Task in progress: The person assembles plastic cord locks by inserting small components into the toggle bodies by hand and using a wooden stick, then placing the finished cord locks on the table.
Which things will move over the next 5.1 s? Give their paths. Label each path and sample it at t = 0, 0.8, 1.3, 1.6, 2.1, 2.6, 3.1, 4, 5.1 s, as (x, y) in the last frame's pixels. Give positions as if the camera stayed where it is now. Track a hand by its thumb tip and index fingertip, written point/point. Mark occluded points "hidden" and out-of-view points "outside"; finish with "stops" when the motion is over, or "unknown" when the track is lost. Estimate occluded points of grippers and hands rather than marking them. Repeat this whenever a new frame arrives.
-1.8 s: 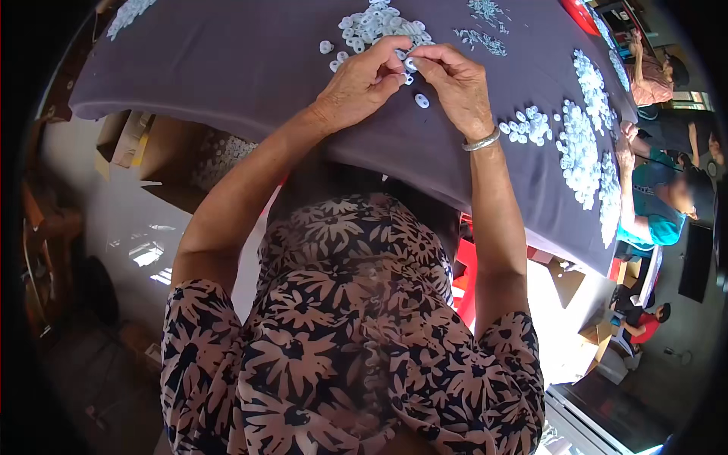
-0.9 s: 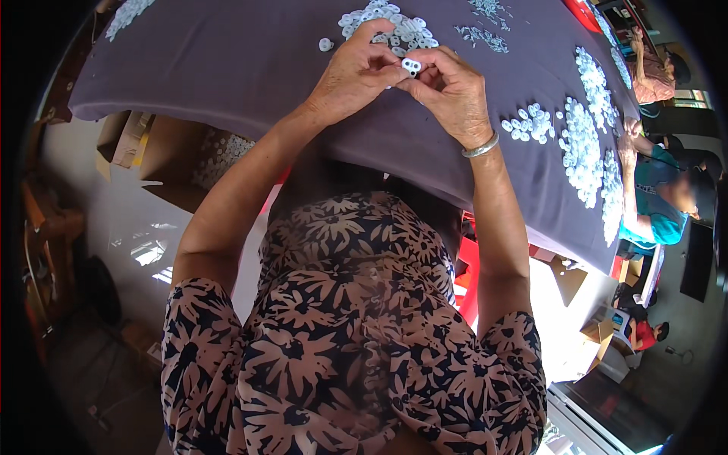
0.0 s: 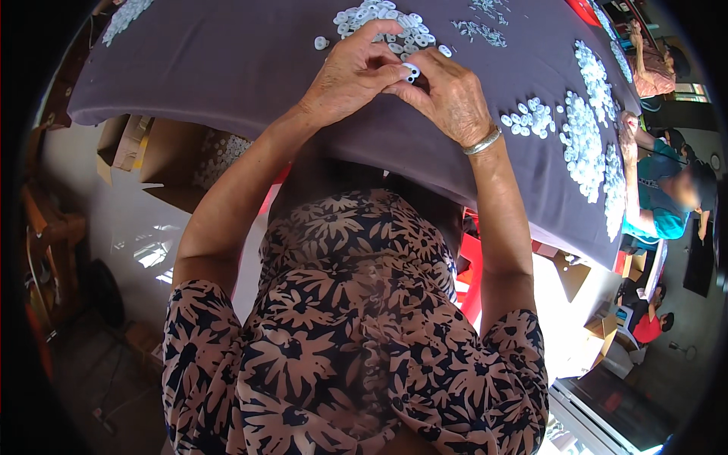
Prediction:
white oval cord lock body: (411, 71) (403, 91) (371, 57) (352, 38) (275, 40) stops
left hand: (405, 70)/(403, 36) (402, 84)/(425, 57) (392, 77)/(411, 50) (342, 29)/(344, 19) (274, 3)/outside (360, 13)/(356, 53) (392, 65)/(398, 32) (382, 58)/(384, 29) (394, 62)/(391, 32)
right hand: (397, 85)/(412, 63) (388, 97)/(411, 91) (379, 89)/(401, 84) (439, 52)/(448, 65) (430, 48)/(431, 55) (402, 64)/(407, 59) (404, 59)/(405, 54) (445, 40)/(447, 29) (443, 43)/(441, 44)

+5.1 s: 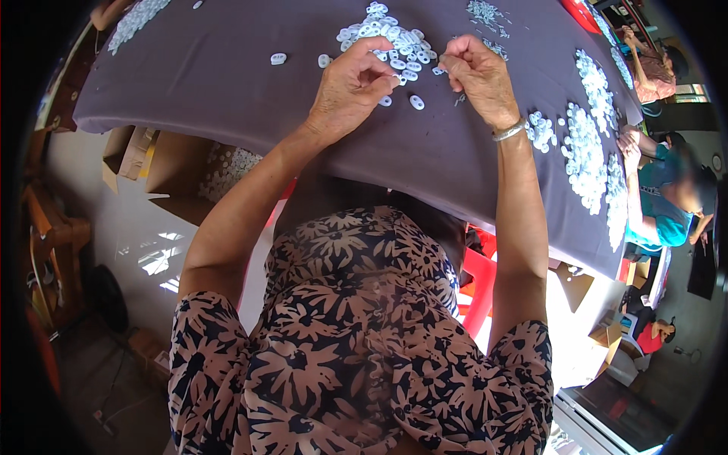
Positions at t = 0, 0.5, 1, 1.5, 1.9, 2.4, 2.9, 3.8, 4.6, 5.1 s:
white oval cord lock body: (416, 102) (416, 102) (416, 102) (416, 102) (416, 102) (416, 102) (416, 102) (424, 88) (411, 68) (407, 73)
small white cord lock insert: (400, 80) (400, 79) (400, 79) (397, 80) (395, 81) (390, 71) (388, 69) (398, 77) (404, 88) (403, 87)
left hand: (396, 81)/(393, 50) (395, 80)/(391, 56) (394, 79)/(389, 51) (392, 81)/(384, 50) (393, 77)/(384, 68) (386, 75)/(382, 73) (383, 69)/(375, 46) (391, 76)/(388, 51) (398, 88)/(398, 54) unknown
right hand: (444, 60)/(442, 61) (408, 64)/(402, 63) (403, 67)/(398, 66) (396, 69)/(394, 70) (395, 68)/(394, 69) (462, 61)/(458, 58) (428, 96)/(429, 91) (430, 86)/(428, 80) (417, 63)/(412, 60) (413, 67)/(408, 63)

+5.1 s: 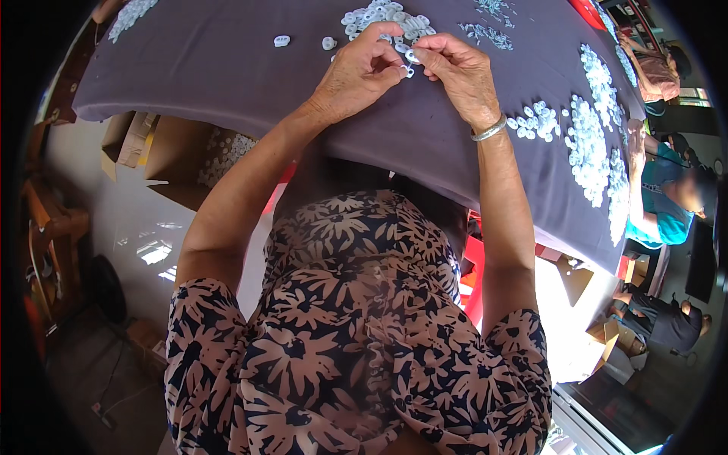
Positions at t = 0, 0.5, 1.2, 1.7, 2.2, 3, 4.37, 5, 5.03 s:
white oval cord lock body: (413, 56) (409, 57) (406, 59) (405, 58) (404, 57) (404, 56) (407, 81) (395, 48) (378, 40)
right hand: (419, 51)/(413, 47) (415, 54)/(411, 49) (413, 56)/(411, 50) (412, 54)/(411, 51) (411, 52)/(410, 51) (407, 61)/(406, 52) (394, 87)/(414, 78) (401, 63)/(424, 67) (407, 59)/(429, 65)

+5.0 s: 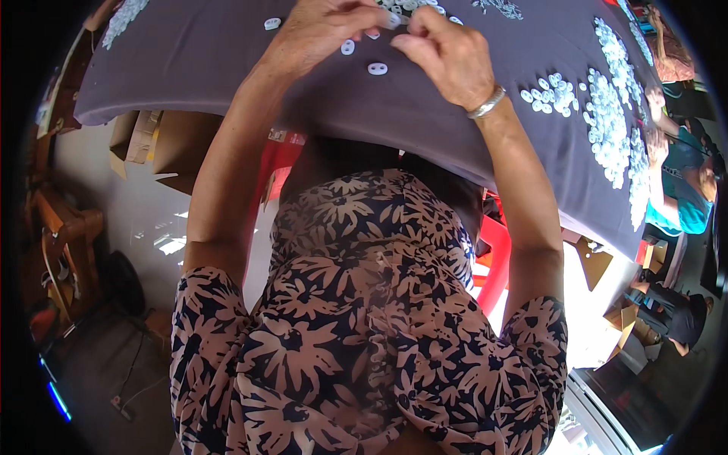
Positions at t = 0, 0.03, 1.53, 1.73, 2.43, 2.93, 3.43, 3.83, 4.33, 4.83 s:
white oval cord lock body: (392, 19) (373, 13) hidden (272, 12) stops
small white cord lock insert: (373, 34) (373, 34) (374, 35) (373, 35) (398, 29) (400, 26) (400, 44) (399, 28) (398, 32) (410, 42)
left hand: (383, 18)/outside (370, 10)/outside outside/(322, 16) outside/(346, 6) (389, 25)/(387, 2) (394, 22)/(402, 9) (402, 36)/(409, 15) (396, 33)/(397, 14) (396, 32)/(395, 14) (405, 41)/(401, 20)
right hand: (400, 35)/(427, 38) (406, 30)/(432, 36) (387, 32)/(390, 22) (378, 33)/(381, 25) (406, 21)/(398, 17) (403, 29)/(395, 19) (404, 42)/(411, 41) (405, 32)/(402, 33) (490, 0)/(485, 14) (465, 44)/(468, 39)

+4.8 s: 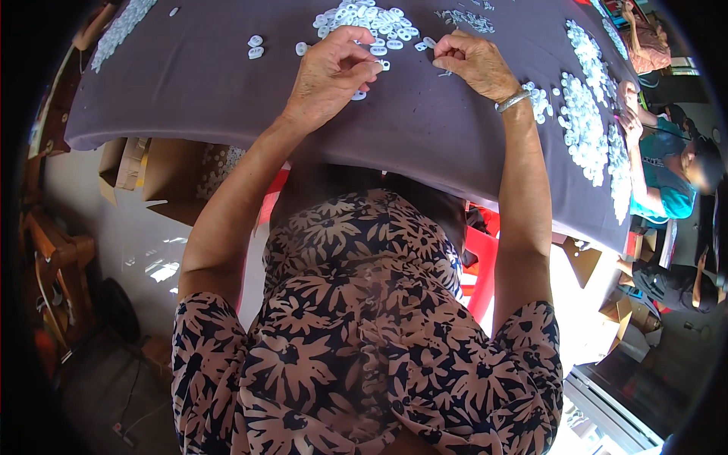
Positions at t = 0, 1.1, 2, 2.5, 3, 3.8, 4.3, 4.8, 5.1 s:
white oval cord lock body: (358, 96) (358, 96) (358, 96) (358, 96) (358, 96) (386, 53) (386, 56) (383, 65) (383, 67)
small white cord lock insert: (384, 65) (389, 67) (387, 70) (386, 69) (354, 37) (364, 51) (387, 74) stops
left hand: (379, 65)/(376, 44) (383, 66)/(377, 39) (381, 70)/(374, 41) (379, 70)/(369, 42) (349, 39)/(347, 35) (358, 51)/(357, 53) (380, 74)/(378, 42) (382, 74)/(376, 40) (379, 74)/(372, 39)
right hand: (437, 61)/(440, 57) (389, 51)/(382, 47) (387, 59)/(383, 54) (387, 59)/(382, 52) (380, 78)/(376, 69) (396, 53)/(385, 49) (395, 52)/(386, 48) (391, 61)/(382, 56) (391, 64)/(381, 61)

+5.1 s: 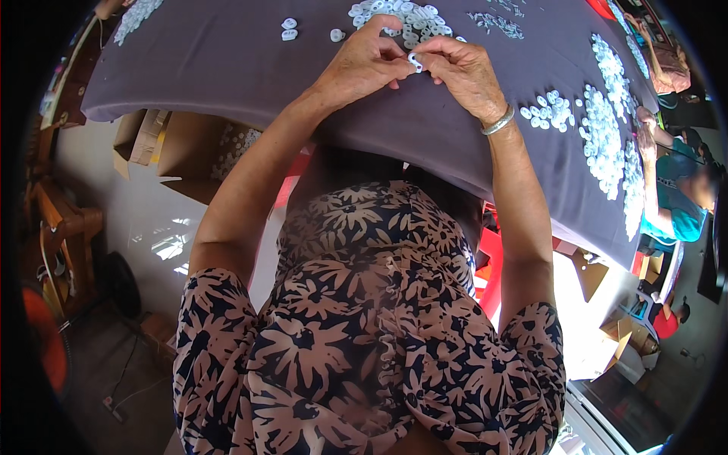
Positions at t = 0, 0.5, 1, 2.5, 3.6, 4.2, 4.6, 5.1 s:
white oval cord lock body: (415, 61) (416, 59) (417, 61) (303, 17) (276, 22) stops
small white cord lock insert: (461, 42) (461, 42) (461, 42) (461, 42) (461, 42) (452, 55) (436, 51) (414, 50)
left hand: (411, 68)/(405, 33) (410, 66)/(403, 33) (417, 59)/(411, 32) (304, 11)/(303, 13) (352, 43)/(360, 30) (388, 37)/(388, 27) (409, 57)/(410, 31) (414, 56)/(416, 30)
right hand: (423, 59)/(413, 55) (413, 73)/(413, 57) (411, 73)/(412, 55) (438, 46)/(451, 56) (472, 45)/(472, 40) (456, 56)/(462, 52) (437, 45)/(434, 42) (425, 49)/(418, 50)

